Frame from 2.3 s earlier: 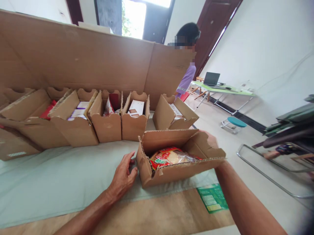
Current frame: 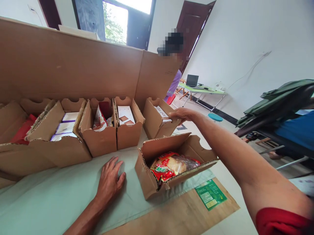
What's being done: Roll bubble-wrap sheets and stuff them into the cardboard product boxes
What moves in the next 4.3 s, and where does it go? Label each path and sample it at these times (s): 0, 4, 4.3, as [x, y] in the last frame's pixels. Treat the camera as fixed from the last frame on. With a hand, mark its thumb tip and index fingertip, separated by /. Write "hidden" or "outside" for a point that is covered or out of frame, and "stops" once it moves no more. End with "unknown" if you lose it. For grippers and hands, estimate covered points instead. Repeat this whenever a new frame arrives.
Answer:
right hand: [166, 114]/[169, 115] [140, 97]/[140, 103] [200, 126]/[200, 130]

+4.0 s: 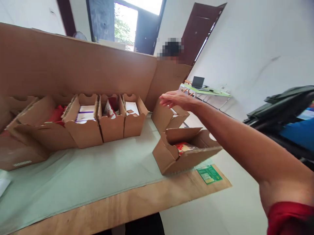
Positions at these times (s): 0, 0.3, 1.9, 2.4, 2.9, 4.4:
bubble-wrap sheet: hidden hidden outside outside outside [111, 174]
right hand: [161, 96]/[160, 100] [206, 120]/[206, 123] unknown

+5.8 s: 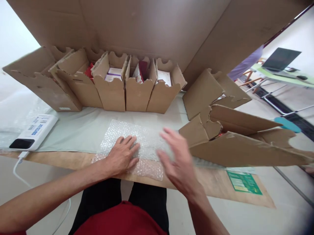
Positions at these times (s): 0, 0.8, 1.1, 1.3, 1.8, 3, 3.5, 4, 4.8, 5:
bubble-wrap sheet: [133, 149] [134, 147] [141, 145] [141, 143] [139, 142] [142, 139] [140, 139] [140, 144] [137, 146] [137, 159]
left hand: [137, 155]/[139, 144] [112, 165]/[122, 150] [112, 144]/[112, 146] [116, 138]/[115, 141] [116, 135]/[112, 130] [138, 161]/[136, 137] [135, 158]/[139, 153] [132, 154]/[134, 153] [126, 147]/[125, 140] [138, 160]/[131, 140]

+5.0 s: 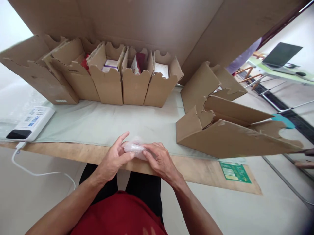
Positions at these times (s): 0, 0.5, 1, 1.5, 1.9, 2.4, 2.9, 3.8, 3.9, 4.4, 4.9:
cardboard box with red snack bag: [230, 130] [230, 130] [230, 130] [230, 130] [230, 130] [233, 139] [195, 140] [222, 140] [202, 138] [175, 118] [196, 80]
bubble-wrap sheet: [134, 149] [157, 166] hidden [235, 112] [180, 121] [180, 121] [180, 121] [180, 121] [180, 121] [180, 121] hidden
left hand: [135, 150]/[129, 133] [151, 167]/[158, 143] [214, 135]/[236, 109] [216, 133]/[230, 136] [211, 129]/[221, 110] [205, 146]/[192, 121] [166, 174]/[158, 146] [174, 153]/[167, 126] [170, 158]/[162, 133] [161, 162]/[168, 144] [191, 145]/[191, 124]
right hand: [145, 151]/[139, 149] [158, 174]/[157, 157] outside [224, 121]/[218, 122] [295, 119]/[277, 116] [244, 159]/[244, 153] [222, 146]/[227, 131] [235, 159]/[253, 146] [232, 155]/[243, 141] [218, 117]/[208, 108] [219, 119]/[201, 116]

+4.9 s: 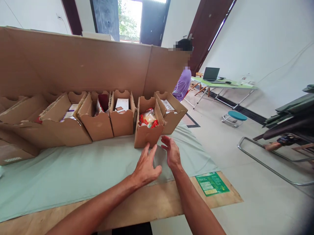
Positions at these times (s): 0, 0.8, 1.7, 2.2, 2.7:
cardboard box with white and brown carton: [122, 114] [122, 114] [119, 123] [156, 158] [153, 157]
left hand: [158, 167]/[155, 145] [124, 168]/[128, 159] [104, 148]/[105, 140] [118, 163]/[118, 144] [125, 166]/[124, 151]
right hand: [171, 136]/[162, 135] [144, 145]/[141, 137] [129, 128]/[128, 129] [205, 167]/[197, 155] [161, 164]/[159, 153]

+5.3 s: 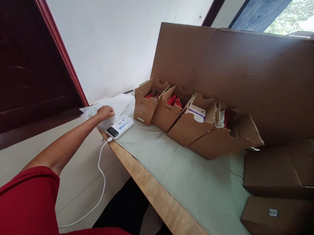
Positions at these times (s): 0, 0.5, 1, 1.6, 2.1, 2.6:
bubble-wrap sheet: [114, 108] [113, 107] [187, 191] [196, 209] [214, 230] [208, 221]
left hand: [116, 114]/[113, 114] [110, 103]/[108, 106] [182, 201]/[180, 203] [169, 225]/[180, 208] [180, 217]/[182, 215] [183, 198]/[180, 194]

